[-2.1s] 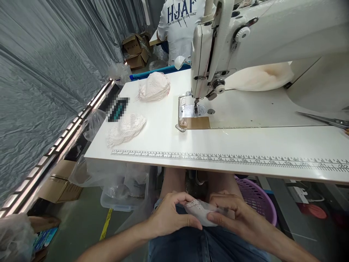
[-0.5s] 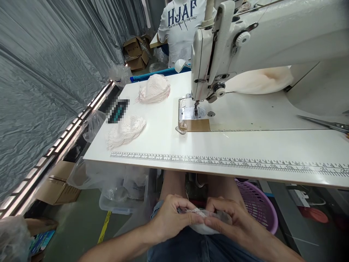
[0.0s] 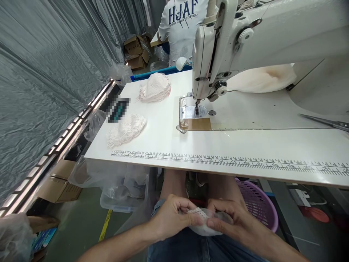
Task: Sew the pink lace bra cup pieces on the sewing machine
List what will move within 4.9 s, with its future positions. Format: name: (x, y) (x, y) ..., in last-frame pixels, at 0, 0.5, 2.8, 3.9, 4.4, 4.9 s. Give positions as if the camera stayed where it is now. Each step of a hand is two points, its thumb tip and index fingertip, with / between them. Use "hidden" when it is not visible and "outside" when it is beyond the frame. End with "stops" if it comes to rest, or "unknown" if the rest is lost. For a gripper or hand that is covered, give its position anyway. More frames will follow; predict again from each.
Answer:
pale pink lace bra cup piece: (203, 221) (203, 217) (196, 211) (211, 240) (199, 233) (210, 232)
pale pink lace bra cup piece: (207, 224) (207, 221) (284, 133) stops
left hand: (206, 221)/(204, 219) (207, 217)/(206, 217) (194, 208)/(203, 197) (215, 237)/(207, 228) (194, 220)/(196, 222) (209, 223)/(206, 221)
right hand: (205, 218)/(213, 226) (205, 219)/(212, 226) (210, 210)/(206, 187) (216, 212)/(218, 223) (220, 235)/(217, 243) (257, 230)/(251, 224)

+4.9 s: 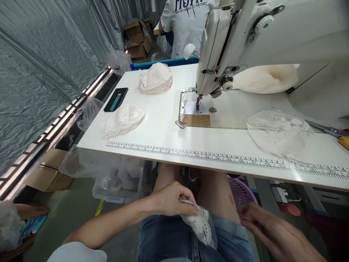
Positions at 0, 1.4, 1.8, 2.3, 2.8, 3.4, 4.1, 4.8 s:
pale pink lace bra cup piece: (201, 224) (200, 214) (203, 216) (204, 227) (204, 218) (204, 218) (204, 213) (204, 211)
left hand: (200, 216)/(197, 213) (199, 209)/(204, 210) (193, 206)/(197, 209) (207, 223)/(202, 221) (205, 225)/(202, 216) (207, 218)/(202, 217) (204, 210)/(203, 211) (204, 217)/(203, 211)
right hand: (243, 223)/(238, 217) (210, 214)/(205, 216) (259, 214)/(250, 211) (204, 216)/(208, 225) (204, 214)/(211, 222) (200, 215)/(204, 215) (207, 219)/(212, 225) (204, 211)/(211, 221)

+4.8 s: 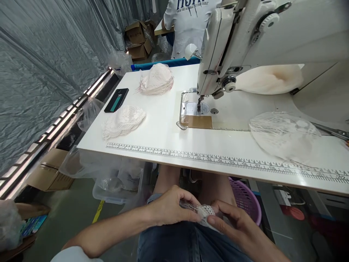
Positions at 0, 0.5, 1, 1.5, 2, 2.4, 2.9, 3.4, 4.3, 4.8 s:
pale pink lace bra cup piece: (206, 215) (206, 215) (203, 214) (199, 211) (170, 168) (181, 131) (181, 124) (190, 114) (189, 102) (189, 99)
left hand: (206, 221)/(204, 214) (211, 222)/(206, 218) (207, 213)/(203, 210) (205, 208)/(200, 205) (192, 140)/(190, 144) (198, 117)/(195, 118) (198, 111)/(190, 109) (199, 116)/(193, 114) (194, 114)/(194, 118) (197, 109)/(196, 115)
right hand: (205, 215)/(213, 225) (206, 218)/(214, 226) (205, 214)/(213, 223) (201, 206)/(208, 215) (191, 142)/(205, 156) (216, 116)/(211, 124) (212, 125)/(198, 122) (205, 126)/(199, 118) unknown

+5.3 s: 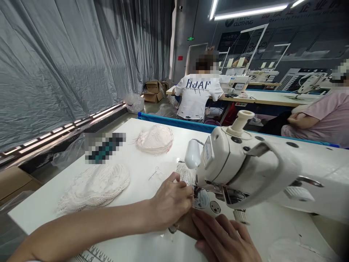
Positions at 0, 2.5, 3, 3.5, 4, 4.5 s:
pale pink lace bra cup piece: (294, 252) (294, 252) outside outside outside outside
right hand: (201, 239)/(193, 215) outside/(302, 255) outside unknown

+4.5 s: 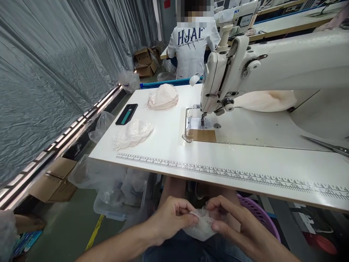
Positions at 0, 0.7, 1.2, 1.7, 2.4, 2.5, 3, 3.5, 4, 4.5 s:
pale pink lace bra cup piece: (198, 224) (201, 225) (198, 222) (197, 224) (199, 232) (200, 231) (203, 233) (203, 233) (206, 233) (208, 236)
pale pink lace bra cup piece: (202, 227) (203, 229) (200, 226) (199, 228) (201, 236) (203, 235) (206, 237) (207, 237) (210, 237) (212, 240)
left hand: (206, 221)/(201, 222) (203, 223)/(202, 223) (204, 236)/(202, 229) (199, 226)/(193, 225) (202, 233)/(198, 231) (201, 235)/(197, 232) (202, 235)/(200, 232) (204, 239)/(202, 231) (204, 229)/(202, 228) (206, 232)/(205, 234)
right hand: (208, 218)/(206, 212) (211, 242)/(211, 228) (206, 230)/(213, 236) (209, 229)/(205, 224) (210, 236)/(204, 224) (210, 233)/(208, 234) (207, 232)/(213, 241) (208, 232)/(208, 235) (210, 233)/(217, 244) (213, 241)/(221, 252)

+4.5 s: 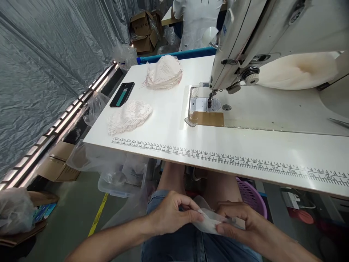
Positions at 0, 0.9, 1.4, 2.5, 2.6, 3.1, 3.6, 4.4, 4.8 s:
pale pink lace bra cup piece: (208, 221) (205, 217) (190, 210) (207, 216) (208, 216) (205, 222) (203, 225) stops
pale pink lace bra cup piece: (211, 222) (208, 219) (192, 213) (210, 218) (210, 217) (207, 223) (205, 227) stops
left hand: (206, 217)/(204, 217) (205, 215)/(195, 213) (204, 202)/(191, 203) (201, 216)/(200, 214) (203, 216)/(200, 219) (201, 223)/(202, 223) (196, 232)/(200, 225) (196, 236)/(201, 226) (203, 231)/(204, 227)
right hand: (213, 226)/(220, 234) (216, 226)/(217, 231) (203, 211)/(202, 196) (214, 218)/(213, 225) (214, 221)/(211, 223) (210, 221)/(210, 226) (210, 219)/(211, 227) (206, 220)/(212, 230) (202, 219)/(212, 233)

